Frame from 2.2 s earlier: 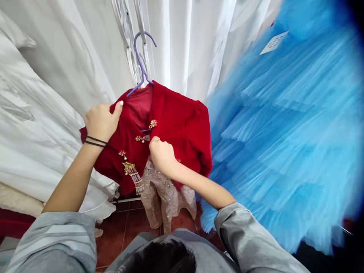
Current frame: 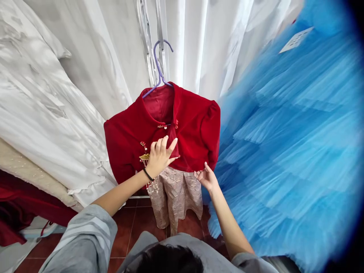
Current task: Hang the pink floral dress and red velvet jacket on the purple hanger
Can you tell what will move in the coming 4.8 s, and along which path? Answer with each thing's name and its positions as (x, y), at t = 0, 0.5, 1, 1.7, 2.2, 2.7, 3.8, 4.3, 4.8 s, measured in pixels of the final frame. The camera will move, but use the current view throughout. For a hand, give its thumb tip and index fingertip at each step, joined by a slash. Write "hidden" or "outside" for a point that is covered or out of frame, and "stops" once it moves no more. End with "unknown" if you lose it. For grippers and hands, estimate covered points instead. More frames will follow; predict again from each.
left hand: (172, 153)/(171, 137) (158, 128)/(159, 128) (146, 128)/(149, 114) (141, 98)/(142, 103) (157, 119)/(158, 126) (172, 120)/(171, 111) (162, 122)/(167, 119) (151, 137)/(156, 134) (145, 134)/(123, 119)
right hand: (208, 162)/(201, 170) (159, 187)/(158, 183) unknown

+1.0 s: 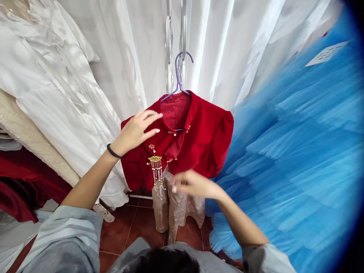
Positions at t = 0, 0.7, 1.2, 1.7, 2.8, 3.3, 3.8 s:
left hand: (160, 131)/(164, 118) (158, 103)/(157, 107) (170, 124)/(170, 130) (185, 126)/(185, 117) (176, 127)/(180, 125) (163, 140)/(168, 138) (157, 137)/(139, 121)

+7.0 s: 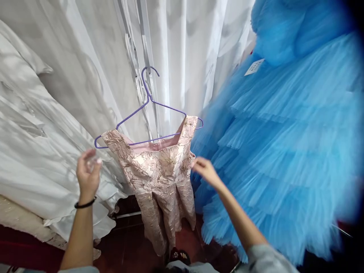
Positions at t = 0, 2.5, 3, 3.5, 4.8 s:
pink floral dress: (162, 184) (168, 227) (158, 209) (152, 195) (173, 171)
right hand: (196, 147)/(196, 146) (193, 232)/(196, 229) (181, 177)/(179, 175) unknown

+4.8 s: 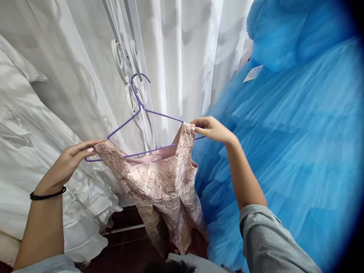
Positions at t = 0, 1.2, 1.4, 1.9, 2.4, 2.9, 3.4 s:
red velvet jacket: hidden hidden hidden hidden (169, 241) (161, 212) (148, 219)
pink floral dress: (162, 193) (145, 186) stops
left hand: (100, 150)/(104, 142) (92, 145)/(93, 140) (78, 170)/(84, 165) unknown
right hand: (192, 129)/(188, 130) (193, 131)/(193, 124) (211, 166)/(208, 164) unknown

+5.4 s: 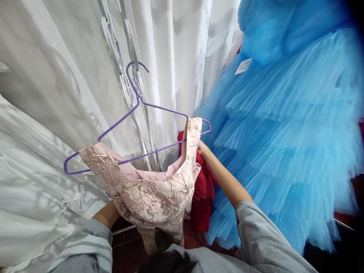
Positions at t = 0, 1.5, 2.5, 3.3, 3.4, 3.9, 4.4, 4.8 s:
red velvet jacket: hidden (137, 142) (152, 156) (150, 144) (148, 149) (149, 161) (153, 162) (150, 167)

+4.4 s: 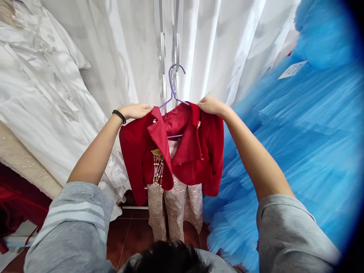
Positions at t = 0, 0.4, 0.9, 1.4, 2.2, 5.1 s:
left hand: (154, 109)/(152, 116) (159, 141)/(162, 142) (176, 120)/(175, 122) (163, 145)/(161, 139) (138, 132)/(138, 130) (126, 157)/(119, 147)
right hand: (202, 101)/(199, 106) (188, 147)/(196, 146) (156, 156)/(156, 150) (208, 178)/(203, 180) (209, 173)/(207, 174) (178, 232)/(175, 226)

